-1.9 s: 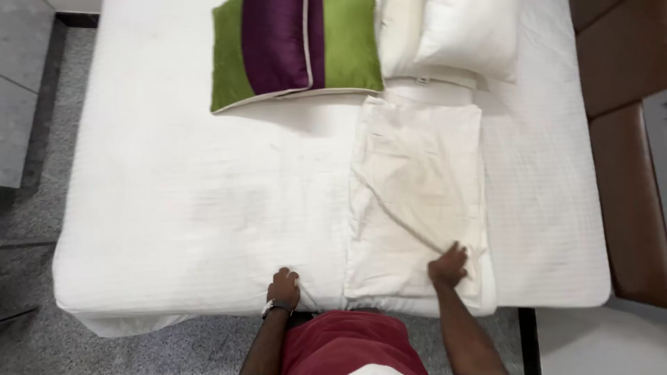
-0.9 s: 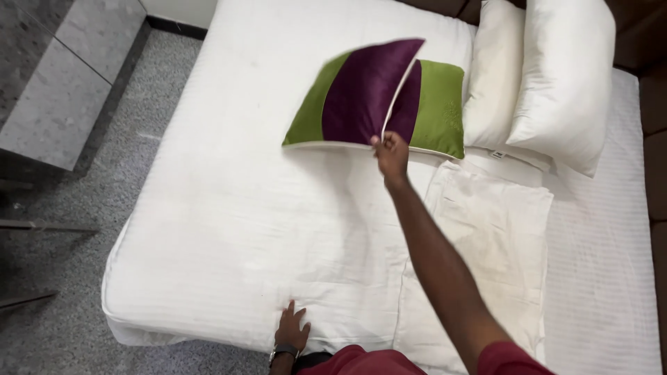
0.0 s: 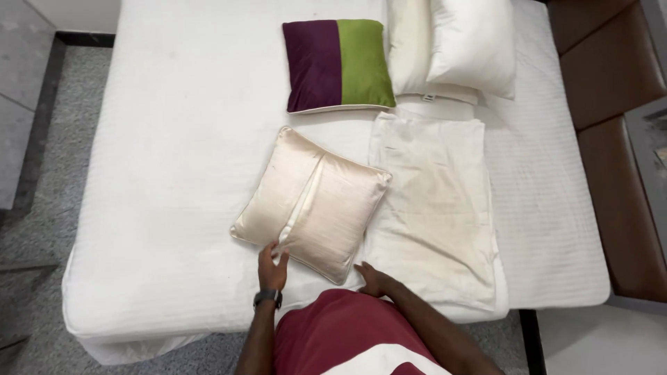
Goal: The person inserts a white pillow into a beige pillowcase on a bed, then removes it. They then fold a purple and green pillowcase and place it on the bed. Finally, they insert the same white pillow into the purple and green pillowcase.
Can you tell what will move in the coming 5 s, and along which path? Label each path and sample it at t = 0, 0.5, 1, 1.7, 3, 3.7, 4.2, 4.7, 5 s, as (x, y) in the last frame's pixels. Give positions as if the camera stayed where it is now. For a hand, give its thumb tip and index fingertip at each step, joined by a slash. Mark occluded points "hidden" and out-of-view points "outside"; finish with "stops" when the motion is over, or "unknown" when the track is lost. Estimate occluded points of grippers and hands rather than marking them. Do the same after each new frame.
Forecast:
purple and green cushion cover with beige satin back: (313, 205) (311, 208) (325, 186) (358, 179) (320, 198) (341, 198) (344, 204) (350, 210) (324, 224)
small white square cushion insert: hidden hidden (322, 200) hidden (286, 255) (312, 254) (329, 262) stops
left hand: (288, 250)/(277, 241) (273, 236)/(243, 215) (298, 217)/(279, 188) (323, 223)/(340, 195) (259, 231)/(264, 232) (305, 229)/(312, 188) (338, 222)/(356, 194) (343, 222)/(345, 216) (347, 217)/(344, 216)
right hand: (357, 291)/(358, 263) (365, 283)/(367, 272) (321, 249)/(322, 231) (333, 232)/(336, 205) (282, 264)/(300, 251) (306, 284)/(312, 267) (321, 287)/(310, 263) (348, 264)/(330, 247) (344, 246)/(337, 233)

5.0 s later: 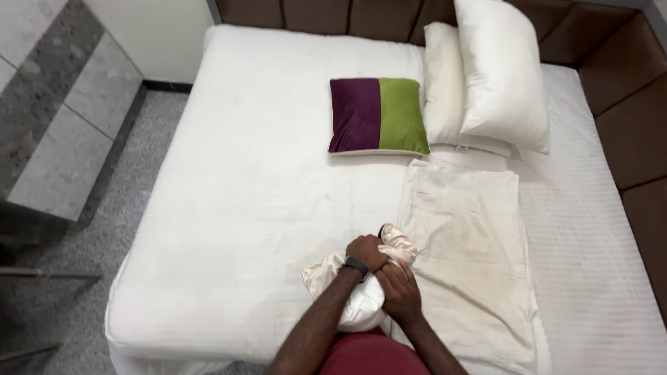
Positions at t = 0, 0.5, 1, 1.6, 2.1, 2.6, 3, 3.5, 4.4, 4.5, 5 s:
purple and green cushion cover with beige satin back: (360, 260) (366, 242) (352, 249) (326, 236) (315, 206) (314, 246) (320, 246) (352, 243) (383, 254) (383, 254) (343, 280)
small white square cushion insert: (365, 300) (360, 290) (358, 291) (350, 264) (320, 265) (315, 300) (312, 289) (305, 269) (322, 271) (319, 267) (370, 221)
left hand: (385, 254)/(382, 252) (358, 237)/(353, 221) (354, 249)/(362, 230) (335, 256)/(334, 249) (276, 278)/(288, 268) (284, 296)/(251, 303) (296, 279)/(299, 272) (313, 278)/(316, 268) (341, 281)/(343, 278) (352, 278)/(351, 276) (299, 239)/(264, 229)
right hand: (381, 281)/(375, 267) (377, 288)/(366, 278) (378, 260)/(382, 255) (368, 218)/(370, 210) (370, 277)/(375, 264) (364, 298)/(376, 270) (330, 296)/(330, 257) (332, 285)/(326, 261) (361, 289)/(351, 249) (358, 286)/(354, 255) (399, 251)/(407, 234)

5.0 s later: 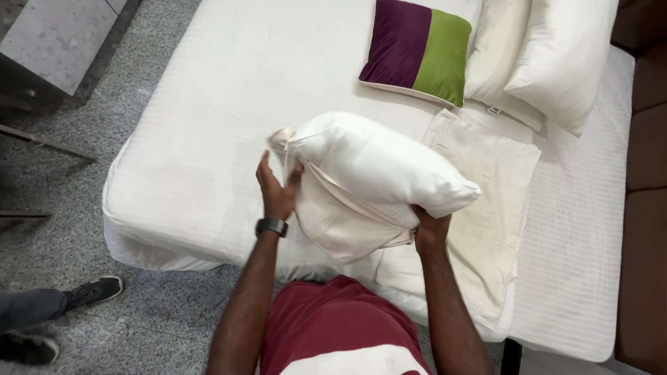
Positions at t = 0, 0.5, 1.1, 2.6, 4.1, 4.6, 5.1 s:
purple and green cushion cover with beige satin back: (339, 219) (334, 218) (326, 233) (351, 238) (325, 247) (306, 235) (284, 197)
small white square cushion insert: (380, 167) (382, 187) (393, 230) (425, 210) (391, 184) stops
left hand: (303, 167)/(268, 148) (308, 191)/(308, 184) (308, 198)/(310, 196) (339, 199)/(333, 207) (313, 239)/(278, 218) (278, 220)/(273, 211) (245, 163)/(244, 151)
right hand: (403, 204)/(414, 188) (387, 223)/(434, 194) (341, 215)/(351, 205) (364, 224)/(371, 197) (364, 254)/(375, 230) (350, 262)/(353, 262) (327, 270)/(326, 256)

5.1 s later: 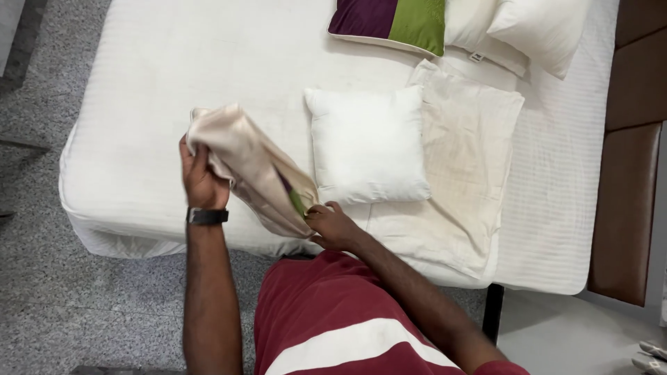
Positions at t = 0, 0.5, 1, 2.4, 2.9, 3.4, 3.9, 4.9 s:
purple and green cushion cover with beige satin back: (253, 172) (279, 171) (271, 176) (284, 151) (301, 192) (200, 187) (201, 198) (201, 198)
small white square cushion insert: (368, 146) (368, 146) (368, 146) (368, 146) (368, 146) (370, 165) (372, 168) (380, 194)
left hand: (200, 141)/(199, 126) (287, 210)/(273, 209) (270, 188)/(282, 186) (206, 175)/(171, 134) (262, 226)/(236, 219) (125, 200)/(107, 201) (317, 210)/(305, 193) (351, 210)/(319, 192)
right hand: (309, 242)/(306, 229) (299, 193)/(298, 166) (288, 200)/(288, 193) (385, 176)/(393, 142) (367, 228)/(378, 215) (391, 212)/(392, 210) (411, 200)/(431, 198) (414, 205)/(416, 207)

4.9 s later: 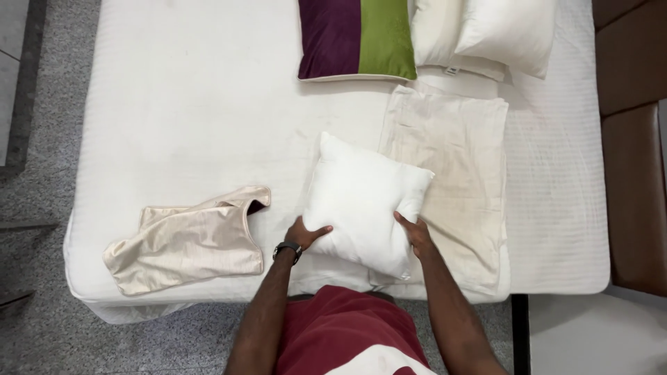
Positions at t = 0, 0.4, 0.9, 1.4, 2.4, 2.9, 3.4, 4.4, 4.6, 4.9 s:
purple and green cushion cover with beige satin back: (191, 242) (191, 242) (193, 214) (177, 198) (313, 174) (304, 178) (294, 170) (312, 227) (311, 218) (316, 190)
small white square cushion insert: (365, 205) (297, 123) (184, 64) stops
left hand: (333, 229)/(301, 214) (235, 159)/(215, 144) (218, 227)/(220, 227) (231, 201)/(201, 206) (220, 170)/(219, 164) (336, 293)/(337, 271) (263, 221)/(258, 223) (253, 279)/(238, 276) (250, 266)/(232, 262) (264, 165)/(234, 160)
right hand: (396, 214)/(401, 214) (353, 132)/(352, 127) (243, 188)/(237, 165) (237, 204)/(227, 196) (409, 138)/(405, 127) (395, 192)/(402, 177) (345, 262)/(339, 259) (373, 277)/(371, 269) (376, 254)/(372, 252) (385, 179)/(391, 172)

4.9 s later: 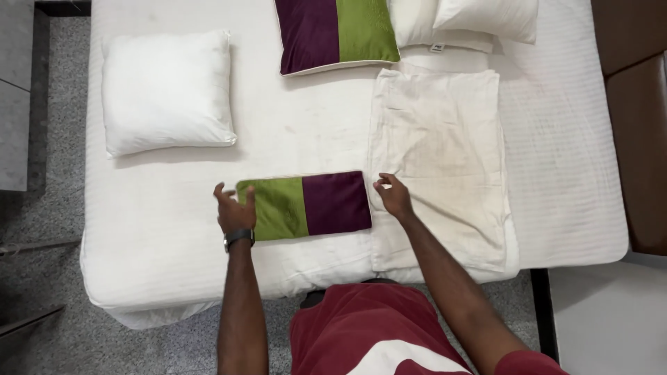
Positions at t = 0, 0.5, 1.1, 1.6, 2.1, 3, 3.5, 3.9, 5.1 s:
purple and green cushion cover with beige satin back: (304, 205) (303, 203) (322, 207) (328, 213) (330, 190) (332, 207) (332, 226) (339, 262) (313, 209)
left hand: (248, 188)/(219, 187) (256, 226)/(241, 229) (297, 219)/(297, 206) (297, 210)/(296, 196) (299, 253)/(302, 248) (298, 207)/(287, 210) (327, 262)/(322, 264) (322, 271)/(316, 278) (306, 222)/(296, 207)
right hand: (375, 184)/(381, 175) (364, 217)/(373, 221) (345, 209)/(343, 177) (365, 193)/(361, 187) (376, 221)/(374, 220) (361, 196)/(366, 181) (369, 245)/(369, 237) (373, 275)/(375, 275) (351, 214)/(354, 203)

